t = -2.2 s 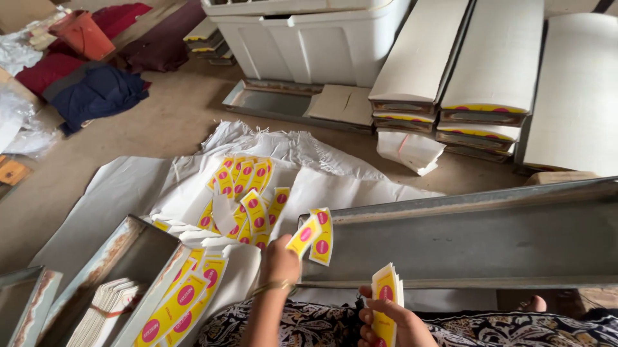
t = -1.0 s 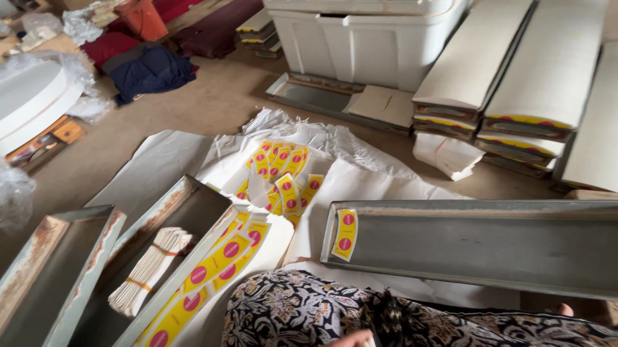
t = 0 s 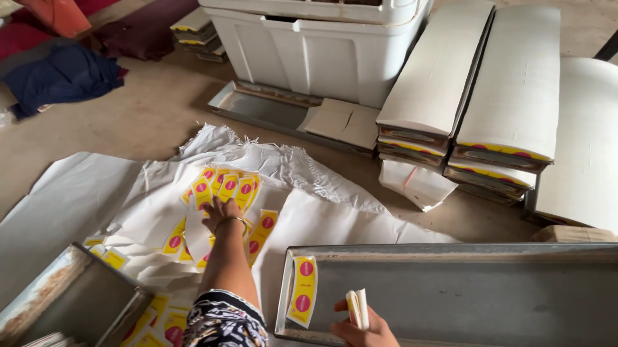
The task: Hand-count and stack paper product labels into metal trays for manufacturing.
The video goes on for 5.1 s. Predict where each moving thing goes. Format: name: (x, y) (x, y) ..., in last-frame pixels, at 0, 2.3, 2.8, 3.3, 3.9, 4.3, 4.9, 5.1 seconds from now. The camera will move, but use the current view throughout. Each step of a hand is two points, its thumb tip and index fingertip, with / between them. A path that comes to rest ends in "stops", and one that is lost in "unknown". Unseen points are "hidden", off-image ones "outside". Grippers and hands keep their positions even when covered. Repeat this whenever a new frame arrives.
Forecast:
thick stack of yellow labels: (357, 310) hidden hidden (366, 298) outside outside outside outside
small bunch of yellow labels: (237, 189) (245, 175) (242, 180) (240, 147) outside outside outside outside
left hand: (235, 209)/(232, 203) (263, 181)/(239, 171) (247, 180)/(241, 186) (239, 160)/(240, 163) outside outside outside outside

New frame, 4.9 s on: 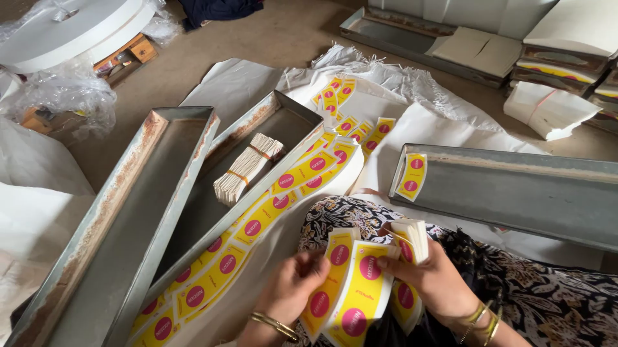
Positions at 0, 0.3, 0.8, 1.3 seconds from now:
thick stack of yellow labels: (408, 270) (416, 271) (422, 278) (426, 283)
small bunch of yellow labels: (348, 287) (350, 280) (368, 287) (368, 286)
left hand: (324, 256)/(327, 249) (334, 257)/(330, 270) (353, 274)/(354, 277) (368, 266)/(372, 267)
right hand: (382, 265)/(378, 242) (389, 262)/(389, 238) (399, 260)/(392, 249) (425, 250)/(404, 240)

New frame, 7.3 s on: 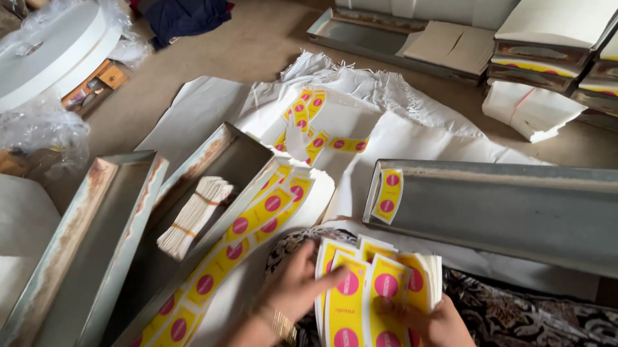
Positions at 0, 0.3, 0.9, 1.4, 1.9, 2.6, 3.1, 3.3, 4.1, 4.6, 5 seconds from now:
thick stack of yellow labels: (420, 294) (409, 318) (401, 333) outside outside (383, 340) outside outside (267, 320) (279, 320) (278, 317)
small bunch of yellow labels: (350, 299) (292, 312) (356, 328) hidden hidden hidden hidden hidden hidden hidden hidden
left hand: (346, 280)/(340, 245) (285, 316)/(282, 304) (341, 325)/(325, 289) outside (312, 321)/(324, 284) (316, 318)/(326, 278) outside/(378, 317) outside outside/(230, 298) (263, 337)/(266, 316) (259, 329)/(259, 316)
right hand: (387, 304)/(389, 283) (383, 320)/(383, 295) (390, 313)/(375, 302) (398, 316)/(366, 314) outside outside/(359, 337) outside outside (312, 324)/(284, 288) (310, 322)/(289, 297) (308, 322)/(295, 301)

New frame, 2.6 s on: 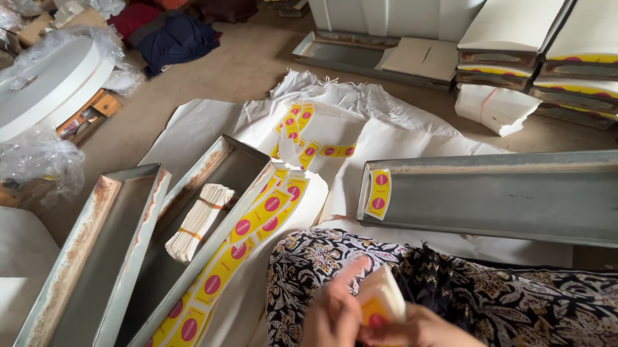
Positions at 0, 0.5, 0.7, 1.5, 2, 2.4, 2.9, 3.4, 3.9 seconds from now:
thick stack of yellow labels: (381, 304) outside outside (278, 296) (288, 297) (287, 293) (281, 295) (285, 303) (293, 304)
left hand: (322, 286)/(328, 255) (361, 296)/(376, 271) (377, 341)/(394, 321) (214, 340)/(240, 283) (275, 313)/(276, 293) (270, 306)/(270, 294) (296, 322)/(256, 282) (284, 306)/(282, 291) (266, 318)/(273, 272)
right hand: (370, 331)/(360, 310) outside/(396, 317) outside/(391, 322) (318, 295)/(291, 266) (316, 296)/(295, 275) (314, 295)/(301, 277) (304, 306)/(285, 274) (321, 295)/(300, 281) (319, 303)/(303, 278)

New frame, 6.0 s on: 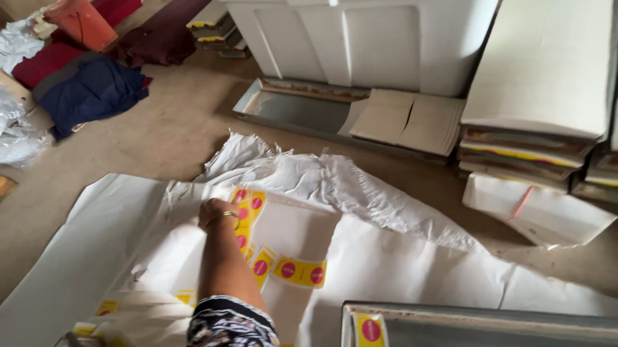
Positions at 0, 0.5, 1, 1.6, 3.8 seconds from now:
few yellow labels: (239, 207) (253, 209) (350, 270) outside hidden
few yellow labels: hidden hidden (267, 215) (267, 215) (440, 302)
left hand: (243, 203)/(216, 210) (270, 218)/(234, 211) (358, 265)/(357, 260) outside (416, 287)/(404, 257)

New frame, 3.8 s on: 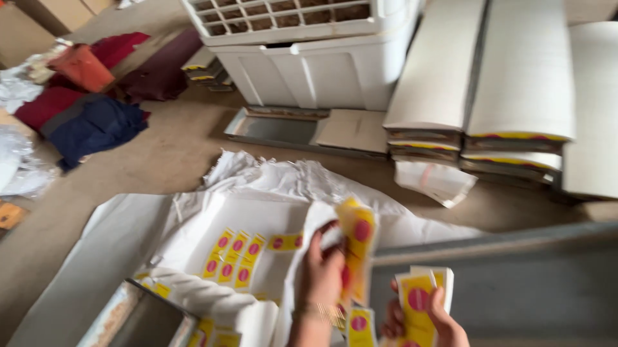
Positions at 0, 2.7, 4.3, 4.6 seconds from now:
few yellow labels: (235, 258) (219, 253) (212, 242) (228, 220)
left hand: (343, 241)/(337, 223) (211, 247)/(226, 234) (222, 269)/(227, 264) (233, 222)/(227, 208)

